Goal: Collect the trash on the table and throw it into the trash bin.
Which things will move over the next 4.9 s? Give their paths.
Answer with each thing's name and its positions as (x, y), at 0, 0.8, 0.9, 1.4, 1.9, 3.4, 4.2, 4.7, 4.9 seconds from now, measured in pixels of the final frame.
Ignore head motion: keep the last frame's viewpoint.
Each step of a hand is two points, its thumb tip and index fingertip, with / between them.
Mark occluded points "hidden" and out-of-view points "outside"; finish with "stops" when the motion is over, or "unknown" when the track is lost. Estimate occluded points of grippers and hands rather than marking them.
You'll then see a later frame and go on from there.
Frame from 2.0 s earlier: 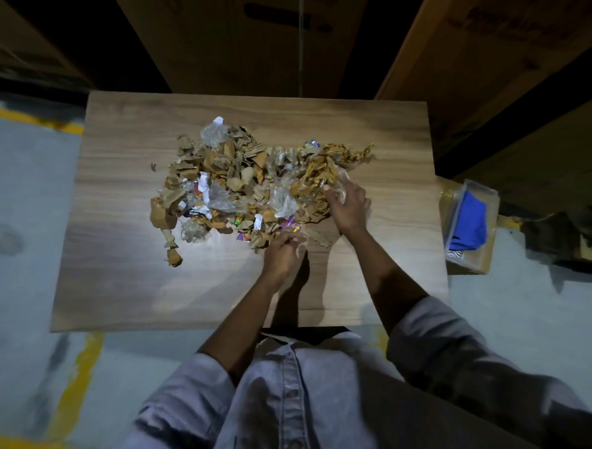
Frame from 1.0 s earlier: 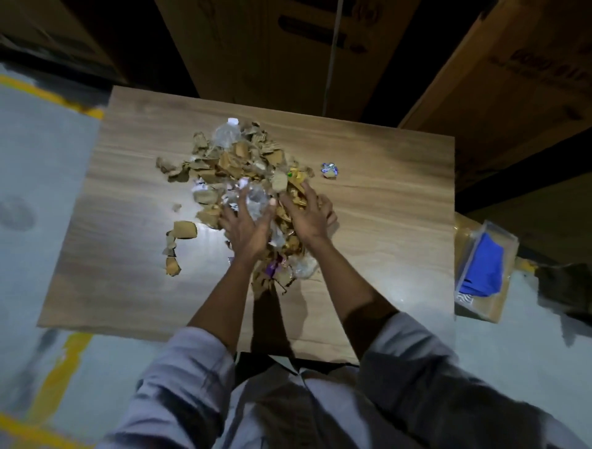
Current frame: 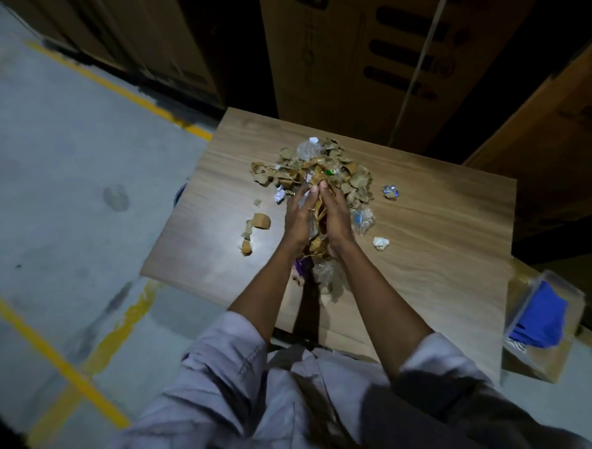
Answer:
bunch of brown paper and plastic wrappers: (317, 220) (142, 208) (123, 205) (60, 134) (70, 96) (192, 192) stops
left hand: (320, 186)/(316, 183) (134, 175)/(157, 169) (115, 171)/(140, 166) (36, 102)/(71, 102) (70, 80)/(89, 83) (189, 185)/(194, 185) (144, 169)/(153, 170) (148, 184)/(169, 175) (183, 218)/(200, 206)
right hand: (318, 188)/(318, 184) (130, 177)/(138, 174) (107, 175)/(119, 172) (44, 103)/(60, 105) (51, 70)/(75, 76) (195, 184)/(204, 189) (151, 186)/(167, 185) (167, 201)/(190, 198) (202, 238)/(231, 238)

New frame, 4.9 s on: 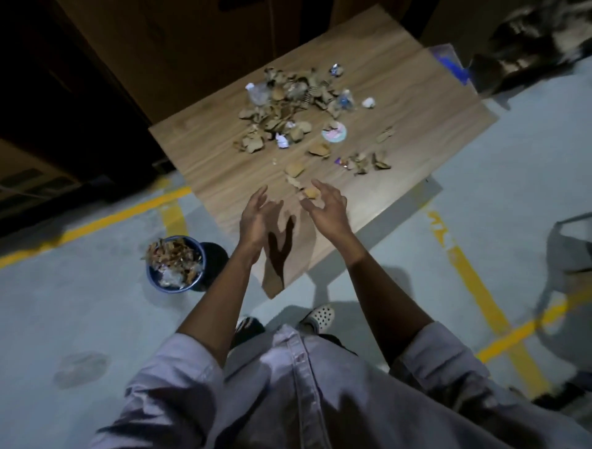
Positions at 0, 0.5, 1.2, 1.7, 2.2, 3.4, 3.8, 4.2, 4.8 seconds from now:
pile of cardboard scraps and clear plastic: (290, 104) (290, 104) (290, 104) (290, 104) (290, 104) (289, 113) (283, 115) (280, 131) (287, 144)
left hand: (276, 200)/(268, 185) (327, 204)/(295, 179) (326, 158)/(298, 150) (324, 172)/(296, 178) (346, 158)/(318, 162) (317, 124)/(295, 135) (312, 110)/(279, 123) (273, 105)/(241, 119) (245, 92)/(229, 100)
right hand: (302, 198)/(313, 181) (337, 192)/(351, 168) (336, 162)/(333, 143) (333, 181)/(314, 176) (375, 147)/(369, 123) (330, 80)/(335, 59) (317, 86)/(314, 72) (271, 95)/(263, 81) (256, 86)/(253, 82)

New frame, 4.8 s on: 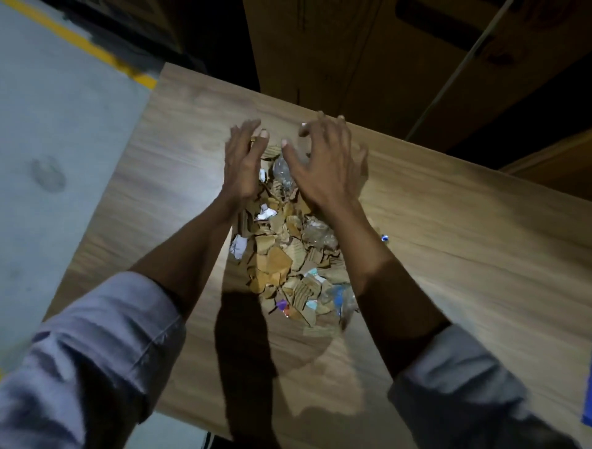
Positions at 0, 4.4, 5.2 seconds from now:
pile of cardboard scraps and clear plastic: (291, 227) hidden (154, 187)

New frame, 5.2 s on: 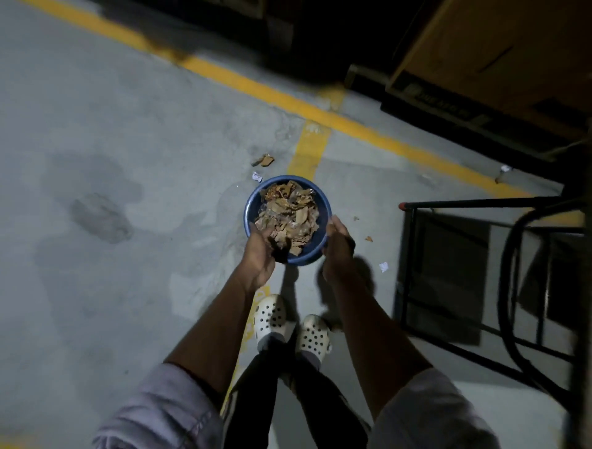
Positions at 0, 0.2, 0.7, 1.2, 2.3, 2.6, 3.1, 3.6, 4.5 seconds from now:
left hand: (265, 227)/(279, 222) (313, 257)/(299, 229) outside outside outside outside outside outside outside
right hand: (326, 224)/(326, 218) (371, 260)/(363, 245) outside outside outside outside outside outside outside

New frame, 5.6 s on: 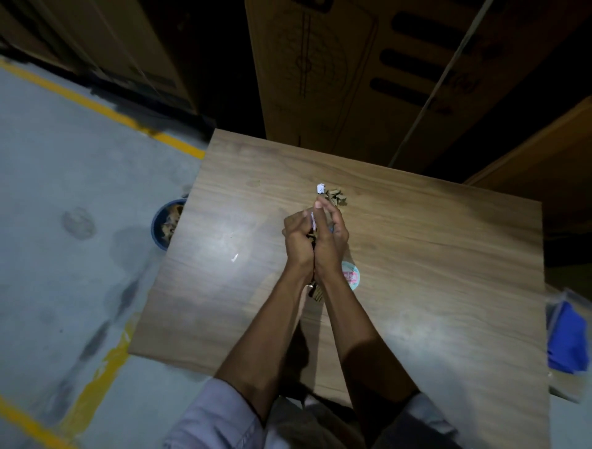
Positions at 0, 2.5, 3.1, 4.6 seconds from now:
handful of cardboard scraps and foil wrappers: (313, 236) (173, 224) stops
left hand: (312, 214)/(318, 217) (139, 206)/(142, 210) (201, 236)/(195, 217) (266, 314)/(262, 275)
right hand: (314, 205)/(316, 199) (174, 207)/(173, 211) (220, 214)/(209, 217) (272, 277)/(283, 273)

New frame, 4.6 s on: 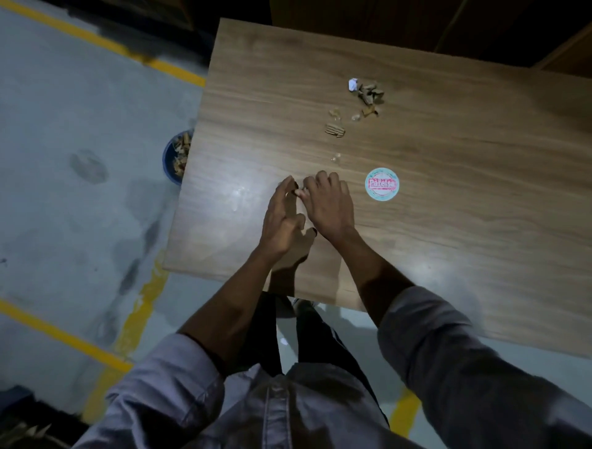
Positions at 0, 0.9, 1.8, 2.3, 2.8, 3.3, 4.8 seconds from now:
small handful of cardboard bits and white paper: (365, 95) (345, 96) (323, 146) (289, 179) (322, 197) (353, 234) (289, 200)
left hand: (301, 222)/(292, 184) (336, 154)/(321, 122) (306, 143)/(310, 140) (295, 150)/(301, 152) (282, 186)/(287, 177) (305, 221)/(311, 202) (287, 175)/(294, 169)
right hand: (302, 189)/(313, 185) (348, 80)/(342, 80) (324, 152)/(329, 143) (287, 160)/(283, 155) (330, 181)/(329, 178) (358, 220)/(356, 217) (300, 180)/(294, 169)

